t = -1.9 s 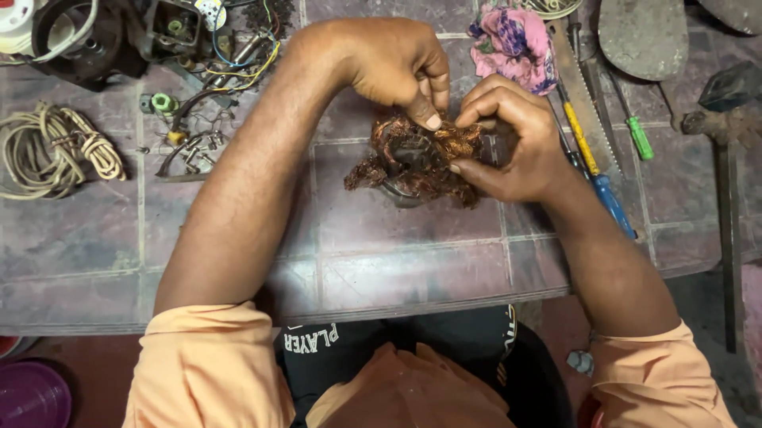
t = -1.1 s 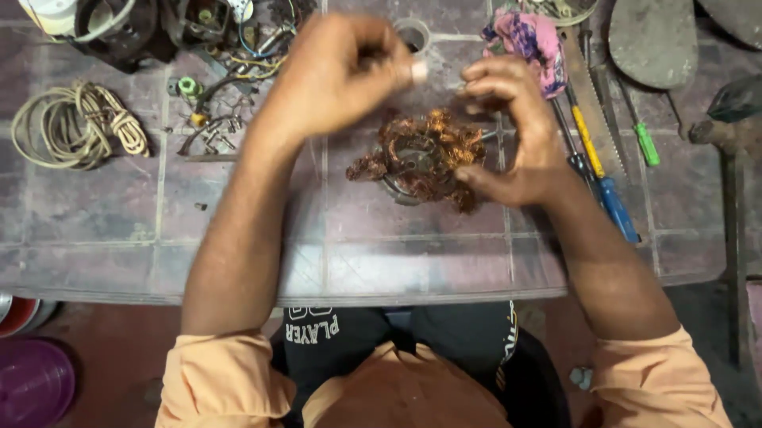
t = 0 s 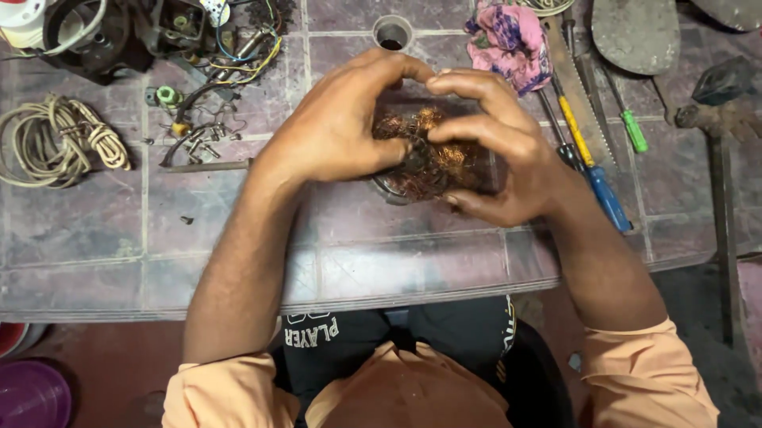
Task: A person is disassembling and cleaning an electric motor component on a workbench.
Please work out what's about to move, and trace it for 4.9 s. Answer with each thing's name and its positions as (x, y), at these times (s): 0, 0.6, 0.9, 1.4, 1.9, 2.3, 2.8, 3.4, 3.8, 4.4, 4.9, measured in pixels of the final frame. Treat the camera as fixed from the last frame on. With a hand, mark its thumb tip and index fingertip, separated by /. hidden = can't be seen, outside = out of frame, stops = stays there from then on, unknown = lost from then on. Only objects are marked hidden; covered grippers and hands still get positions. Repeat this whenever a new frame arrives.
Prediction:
motor stator with copper windings: (419, 155) (426, 157) (431, 156) (437, 154) (438, 159) (436, 157) (437, 158) (441, 149) (443, 137) (448, 135) (449, 136)
left hand: (399, 144)/(415, 72) (405, 144)/(441, 70) (412, 144)/(444, 78) (418, 153)/(439, 118) (418, 158)/(446, 94) (410, 152)/(443, 81) (414, 156)/(445, 85) (418, 142)/(437, 82) (427, 129)/(432, 74) (457, 199)/(448, 163) (463, 174)/(447, 148)
right hand: (440, 198)/(427, 129) (441, 201)/(450, 163) (440, 167)/(454, 152) (465, 150)/(470, 81) (474, 138)/(453, 75) (486, 156)/(475, 88) (478, 149)/(478, 107) (477, 128)/(474, 80) (467, 144)/(465, 86) stops

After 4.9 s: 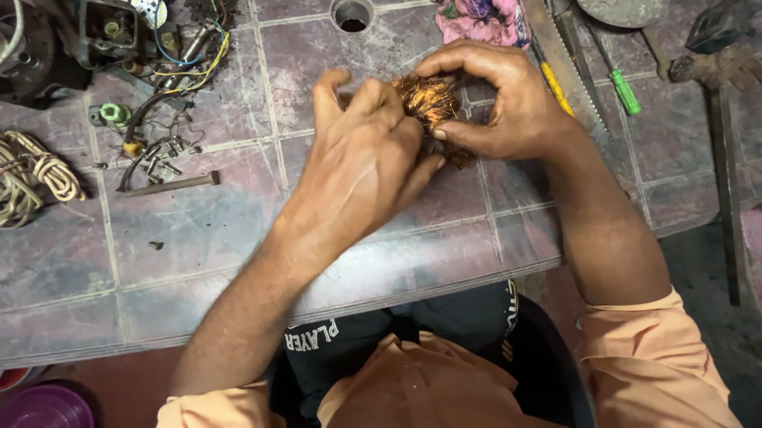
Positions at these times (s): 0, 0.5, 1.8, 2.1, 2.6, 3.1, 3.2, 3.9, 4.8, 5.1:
motor stator with copper windings: (414, 124) (408, 127) (392, 124) (393, 124) (396, 121) (389, 122) (388, 122) (388, 120) (401, 115) (403, 111)
left hand: (432, 165)/(412, 139) (425, 195)/(398, 144) (400, 139)/(378, 49) (394, 161)/(376, 120) (402, 145)/(387, 131) (280, 47)/(304, 35) (258, 36)/(279, 17) (343, 140)/(357, 73) (391, 154)/(377, 133) (394, 139)/(384, 124)
right hand: (437, 132)/(425, 71) (434, 136)/(424, 72) (430, 142)/(426, 77) (427, 143)/(424, 79) (431, 142)/(426, 78) (429, 131)/(424, 73) (429, 132)/(423, 72) (428, 149)/(416, 56) (423, 143)/(415, 51) (423, 140)/(415, 54)

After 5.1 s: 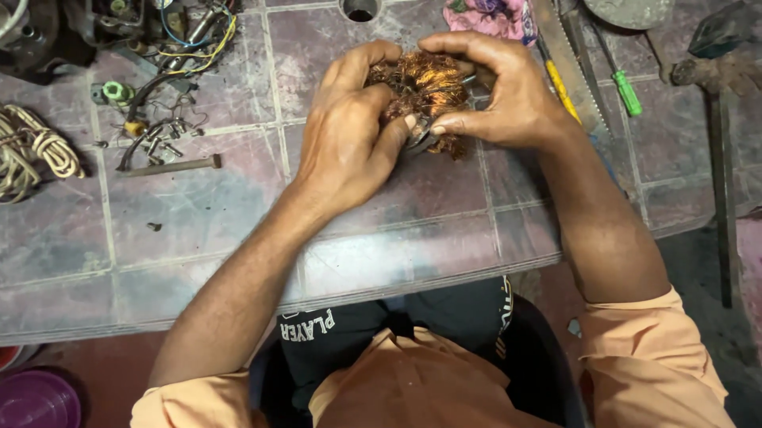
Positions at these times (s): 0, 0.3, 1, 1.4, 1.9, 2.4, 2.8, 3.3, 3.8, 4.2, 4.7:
hacksaw blade: (580, 84) (580, 84) (580, 84) (580, 84) (589, 80) (589, 79) (634, 138) (490, 175) (482, 171) (471, 161) (454, 148)
left hand: (405, 128)/(396, 113) (407, 125)/(392, 118) (410, 120)/(395, 101) (395, 99)/(395, 72) (379, 76)/(382, 57) (399, 87)/(389, 67) (415, 104)/(403, 72) (411, 128)/(412, 82) (403, 124)/(400, 92) (407, 126)/(402, 99) (408, 130)/(401, 104)
right hand: (433, 131)/(428, 45) (436, 131)/(428, 44) (428, 125)/(425, 36) (589, 94)/(605, 77) (591, 120)/(604, 114) (608, 101)/(616, 89) (640, 157)/(644, 141) (499, 219)/(504, 188) (503, 218)/(514, 163) (490, 198)/(482, 143) (468, 183)/(461, 127)

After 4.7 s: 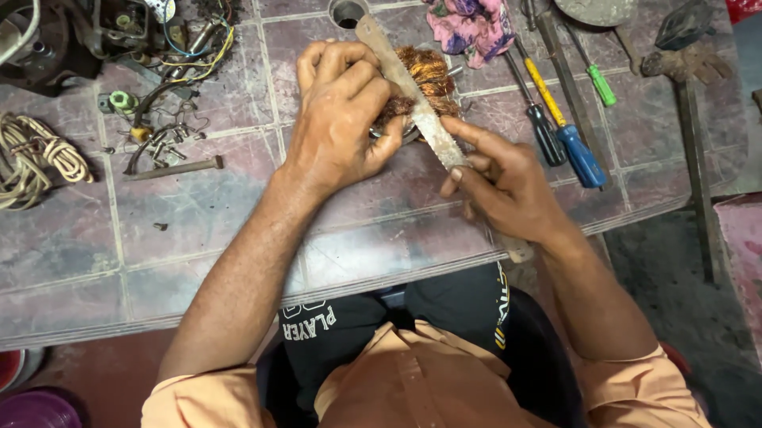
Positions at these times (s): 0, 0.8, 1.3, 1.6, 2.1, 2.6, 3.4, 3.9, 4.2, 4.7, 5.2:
motor stator with copper windings: (399, 97) (407, 100) (408, 98) (407, 95) (413, 96) (408, 93) (369, 68) (363, 87) (374, 79) stops
hacksaw blade: (439, 138) (436, 162) (428, 137) (427, 157) (434, 133) (414, 128) (493, 138) (409, 106) (422, 83) (424, 81) (418, 79)
left hand: (397, 125)/(388, 101) (407, 116)/(396, 95) (408, 119)/(401, 95) (409, 113)/(399, 91) (411, 117)/(403, 91) (410, 115)/(400, 94) (359, 84)/(352, 57) (371, 108)/(355, 90) (379, 98)/(367, 80) (374, 90)/(365, 80) (376, 103)/(367, 79)
right hand: (456, 173)/(445, 121) (443, 197)/(444, 138) (439, 175)/(444, 117) (437, 195)/(445, 136) (444, 170)/(448, 111) (431, 172)/(432, 109) (485, 207)/(517, 149) (420, 157)/(432, 104) (429, 118)/(435, 71) stops

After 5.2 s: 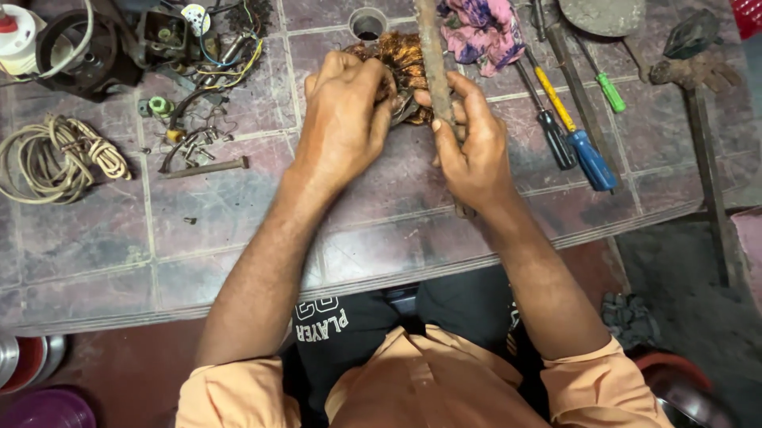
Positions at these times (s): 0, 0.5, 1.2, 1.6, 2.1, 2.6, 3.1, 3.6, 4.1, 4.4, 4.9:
motor stator with copper windings: (393, 81) (388, 80) (392, 81) (389, 81) (389, 80) (366, 58) (373, 70) (372, 69) (377, 80) (384, 79) (391, 91)
hacksaw blade: (438, 81) (445, 112) (466, 174) (442, 177) (427, 186) (431, 259) (426, 175) (410, 181) (506, 100) (518, 151) hidden
left hand: (393, 106)/(386, 83) (383, 102)/(388, 64) (383, 99)/(393, 65) (386, 94)/(395, 71) (374, 86)/(383, 63) (347, 71)/(351, 40) (357, 82)/(359, 42) (358, 79)/(355, 39) (364, 108)/(376, 52) (389, 119)/(388, 56) (395, 120)/(386, 60)
right hand: (441, 119)/(451, 73) (448, 150)/(457, 98) (478, 198)/(461, 135) (456, 207)/(437, 140) (434, 216)/(424, 151) (441, 289)/(432, 228) (432, 203)/(431, 143) (416, 201)/(409, 141) (503, 158)/(512, 121) (497, 148)/(514, 103) (397, 132)/(380, 32)

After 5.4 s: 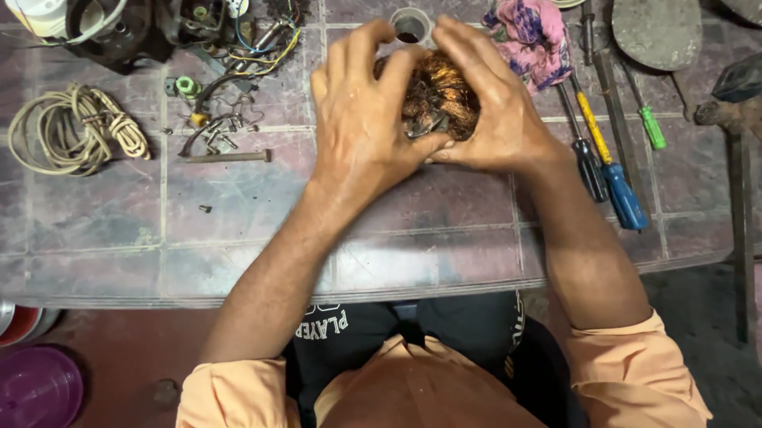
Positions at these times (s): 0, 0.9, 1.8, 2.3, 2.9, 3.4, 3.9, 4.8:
left hand: (443, 137)/(427, 56) (392, 89)/(370, 15) (405, 121)/(381, 70) (429, 162)/(436, 73) (448, 138)/(430, 58) (418, 117)/(417, 40) (428, 177)/(441, 95) (387, 180)/(407, 150)
right hand: (424, 149)/(435, 41) (430, 111)/(441, 30) (481, 85)/(474, 51) (428, 139)/(451, 82) (475, 103)/(466, 76) (470, 100)/(457, 74) (447, 136)/(456, 83) (447, 124)/(446, 113)

